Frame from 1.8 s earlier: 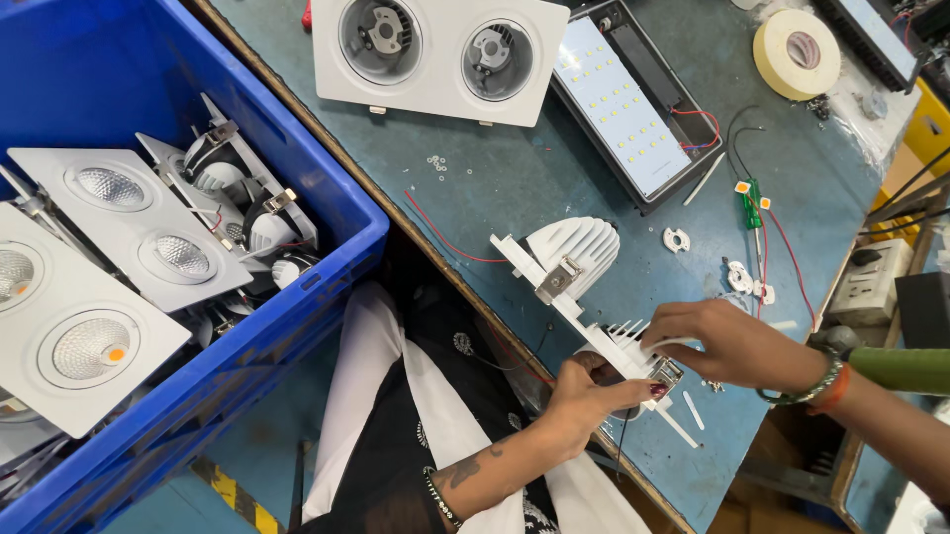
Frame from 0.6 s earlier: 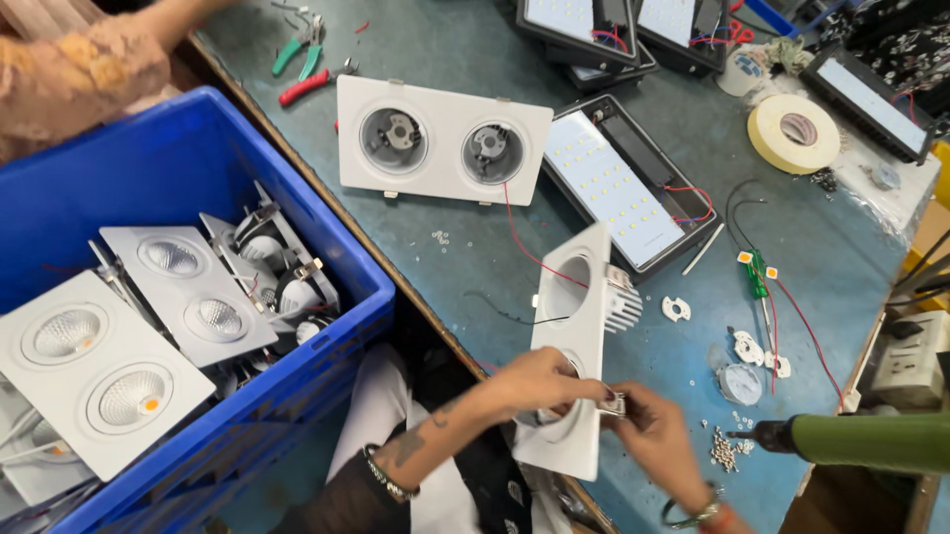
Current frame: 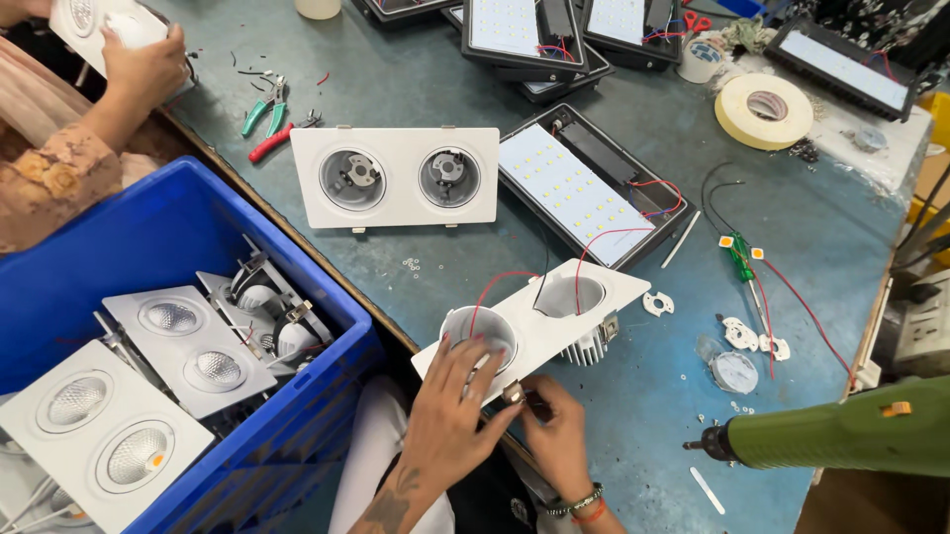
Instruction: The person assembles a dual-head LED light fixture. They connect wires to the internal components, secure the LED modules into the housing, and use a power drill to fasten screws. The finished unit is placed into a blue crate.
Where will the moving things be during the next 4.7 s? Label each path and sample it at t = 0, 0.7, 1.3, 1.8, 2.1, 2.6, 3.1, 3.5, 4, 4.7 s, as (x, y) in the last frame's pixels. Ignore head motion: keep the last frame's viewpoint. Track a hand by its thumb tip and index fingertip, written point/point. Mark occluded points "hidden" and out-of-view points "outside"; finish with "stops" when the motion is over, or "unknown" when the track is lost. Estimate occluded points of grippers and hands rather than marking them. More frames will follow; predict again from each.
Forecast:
white dual-head LED fixture with red and black wires: (531, 326) (545, 332) (532, 329) (539, 323) (523, 322) (526, 306) (517, 334) (518, 336) (532, 331) (532, 331)
long thin white sleeve tube: hidden (577, 417) (581, 432) (587, 393) (553, 343) (497, 259) (531, 280) (515, 295) (567, 402) (663, 396)
left hand: (513, 409)/(497, 354) (506, 413)/(498, 363) (509, 386)/(491, 358) (470, 305)/(464, 292) (385, 279)/(442, 271) (392, 240)/(431, 278) (388, 268)/(426, 279) (386, 308)/(387, 286) (499, 398)/(506, 384) (485, 432)/(484, 426)
right hand: (521, 403)/(518, 387) (581, 424)/(579, 408) (589, 445)/(584, 431) (589, 410)/(588, 400) (518, 315)/(520, 308) (502, 269)/(505, 262) (536, 294)/(539, 287) (522, 307)/(526, 301) (556, 407)/(556, 397) (532, 453)/(529, 433)

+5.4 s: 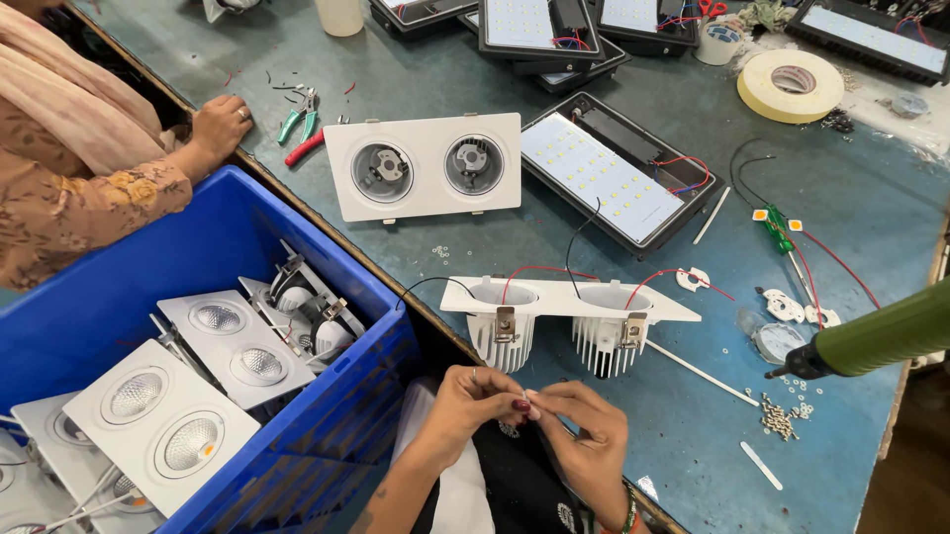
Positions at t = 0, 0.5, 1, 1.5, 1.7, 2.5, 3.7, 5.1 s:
small white plastic piece: (528, 398) (529, 355) hidden hidden hidden hidden hidden hidden
left hand: (519, 397)/(523, 402) (462, 318)/(466, 310) (519, 301)/(508, 286) (519, 310)/(512, 296) (514, 310)/(510, 297) (510, 312)/(506, 298) (513, 315)/(505, 299) (556, 310)/(489, 324)
right hand: (537, 410)/(533, 391) (530, 362)/(531, 353) (529, 341)/(528, 334) (528, 342)/(529, 335) (524, 342)/(527, 335) (523, 343)/(525, 337) (526, 357)/(527, 340) (508, 365)/(531, 338)

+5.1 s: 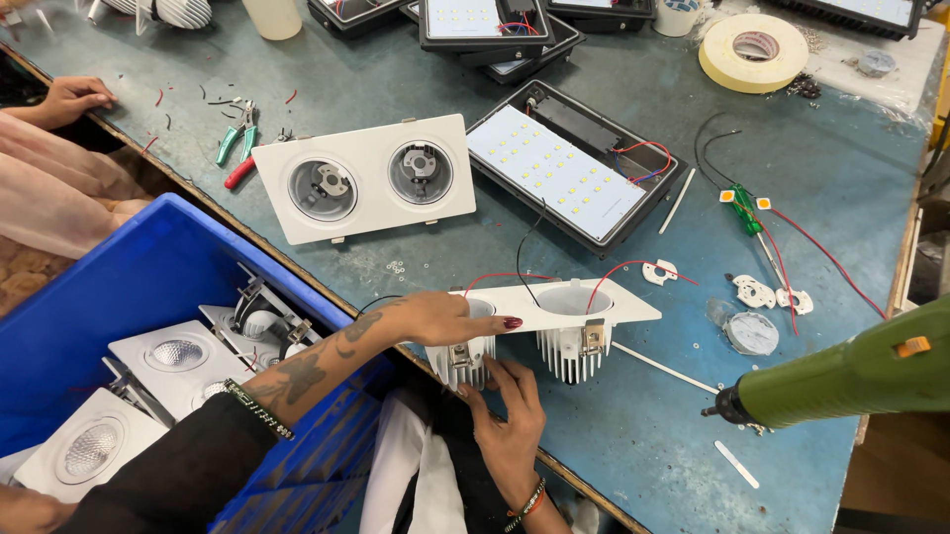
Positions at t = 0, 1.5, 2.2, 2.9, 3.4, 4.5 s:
white dual-head LED fixture with red and black wires: (531, 316) (533, 317) (529, 314) (528, 351) (540, 382) (535, 377)
left hand: (509, 326)/(447, 343) (522, 335)/(458, 338) (516, 335)/(477, 330) (434, 400)/(438, 391) (448, 437)/(453, 426) (448, 436)/(454, 416)
right hand: (465, 389)/(485, 358) (467, 390)/(485, 362) (467, 389)/(482, 361) (536, 411)/(512, 378) (531, 456)/(491, 391) (488, 455)/(483, 416)

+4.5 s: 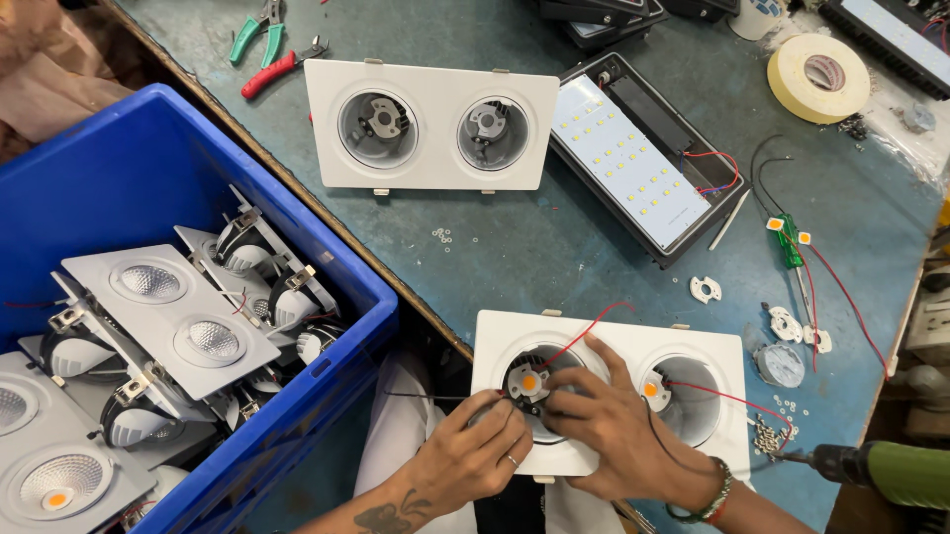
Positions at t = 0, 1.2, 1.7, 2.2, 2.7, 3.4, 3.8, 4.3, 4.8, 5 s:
white dual-head LED fixture with red and black wires: (609, 398) (609, 400) (606, 396) (605, 392) (613, 380) (620, 336) stops
small white plastic piece: hidden hidden hidden hidden hidden (599, 387) (576, 416) stops
left hand: (510, 447)/(520, 428) (512, 444)/(521, 430) (509, 444)/(519, 430) (509, 441)/(520, 424) (510, 419)/(528, 398) (551, 391)/(574, 354) (567, 434)/(574, 418) (575, 431)/(575, 417) stops
right hand: (557, 475)/(551, 432) (566, 484)/(545, 424) (568, 418)/(552, 419) (554, 414)/(559, 411) (567, 372)/(560, 361) (615, 391)/(603, 386) (580, 413)/(568, 410) (583, 423)/(584, 403) (584, 426)/(591, 407) (585, 418)/(581, 400)

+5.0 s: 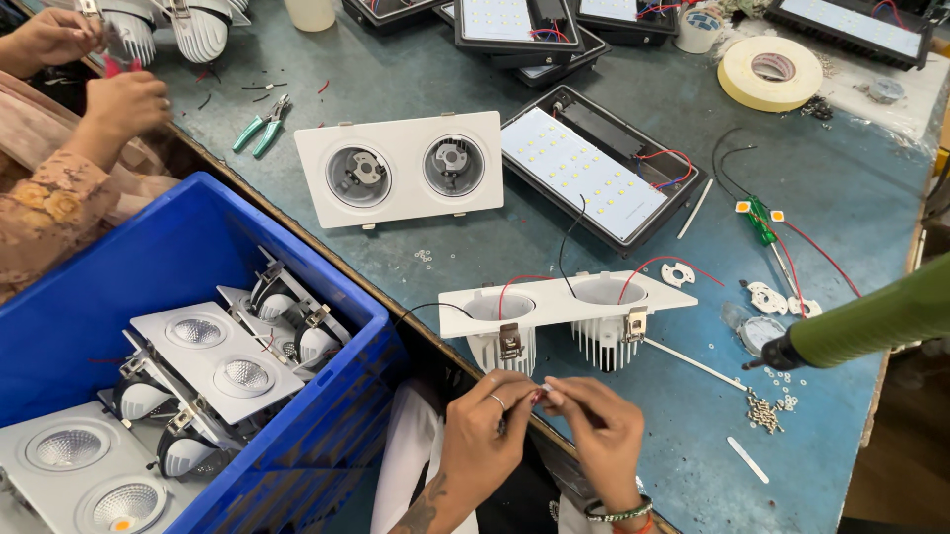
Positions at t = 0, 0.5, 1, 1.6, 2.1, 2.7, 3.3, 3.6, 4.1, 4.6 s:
left hand: (531, 394)/(533, 386) (529, 391)/(534, 387) (526, 392)/(530, 389) (494, 308)/(493, 300) (493, 312)/(494, 311) stops
right hand: (557, 395)/(551, 378) (555, 391)/(541, 379) (543, 399)/(544, 386) (527, 359)/(527, 349) (529, 363)/(530, 354) (525, 360)/(528, 350) (524, 362)/(528, 358) (521, 362)/(527, 357) stops

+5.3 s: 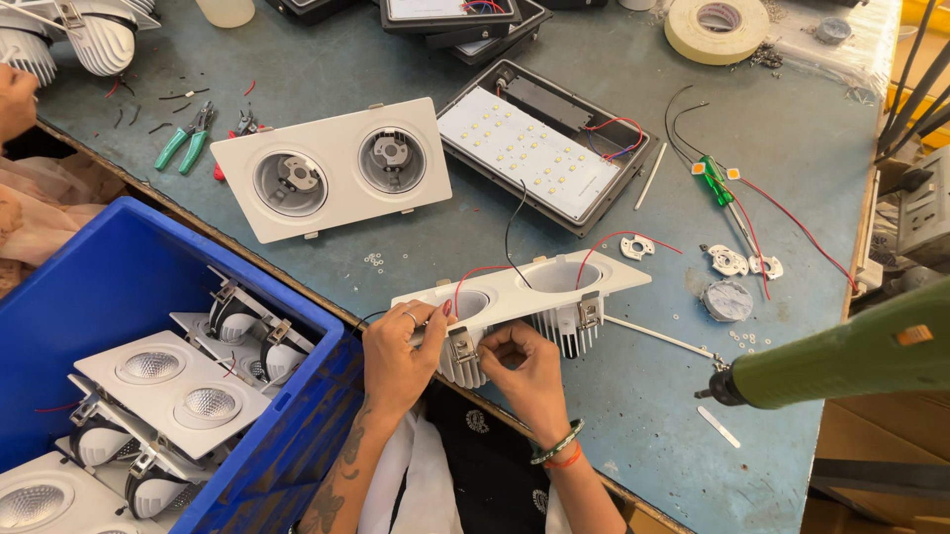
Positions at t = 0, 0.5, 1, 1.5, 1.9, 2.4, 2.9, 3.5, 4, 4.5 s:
left hand: (443, 311)/(447, 312) (441, 309)/(444, 311) (443, 310)/(446, 316) (442, 311)/(447, 313) (444, 310)/(448, 315) (443, 311)/(446, 317) (442, 312)/(444, 317) (443, 312)/(447, 317) (441, 313)/(445, 315) (470, 340)/(455, 326)
right hand: (481, 353)/(484, 347) (487, 351)/(484, 341) (490, 354)/(484, 345) (488, 352)/(490, 347) (487, 353)/(486, 343) (488, 353)/(488, 345) (486, 349)/(487, 342) (489, 349)/(488, 346) (503, 364)/(500, 361) (623, 324)/(622, 313)

